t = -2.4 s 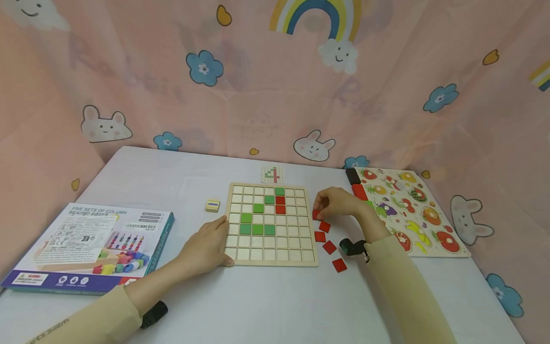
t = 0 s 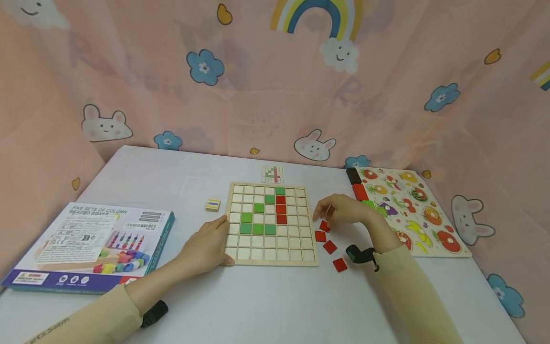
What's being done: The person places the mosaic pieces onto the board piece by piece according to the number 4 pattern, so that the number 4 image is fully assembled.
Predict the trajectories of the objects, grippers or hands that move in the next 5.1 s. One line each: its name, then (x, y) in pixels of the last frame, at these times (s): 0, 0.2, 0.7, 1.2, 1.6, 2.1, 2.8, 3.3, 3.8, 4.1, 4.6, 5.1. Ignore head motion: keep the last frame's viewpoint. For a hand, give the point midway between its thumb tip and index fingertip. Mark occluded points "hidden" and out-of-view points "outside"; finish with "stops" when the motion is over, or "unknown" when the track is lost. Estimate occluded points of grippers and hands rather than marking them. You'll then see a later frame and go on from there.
red square mosaic tile: (325, 226) (325, 227) (324, 215) (295, 220) (282, 229) stops
red square mosaic tile: (321, 236) (321, 236) (321, 236) (321, 236) (321, 236) (321, 236) (320, 236) (320, 231) (307, 223) (289, 234) (282, 242) (282, 242)
right hand: (323, 222) (326, 227) (324, 213) (296, 217) (283, 227) (287, 225) (322, 233) (321, 232) (306, 220) (289, 232) (283, 240) (300, 233)

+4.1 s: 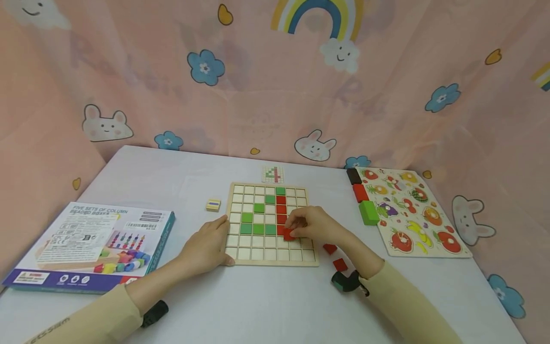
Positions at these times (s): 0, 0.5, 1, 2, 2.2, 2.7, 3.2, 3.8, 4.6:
red square mosaic tile: (330, 248) (330, 248) (330, 248) (331, 243) (325, 237) (291, 243) (284, 253) stops
right hand: (289, 232) (283, 240) (300, 233) (334, 245) (326, 238) (290, 242) (284, 253) (294, 251) (339, 266)

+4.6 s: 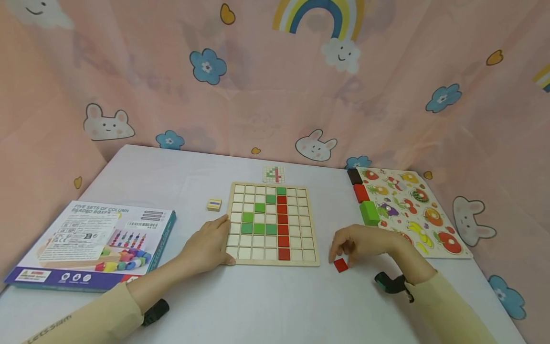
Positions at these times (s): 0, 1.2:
red square mosaic tile: (341, 265) (305, 229)
right hand: (340, 266) (305, 226)

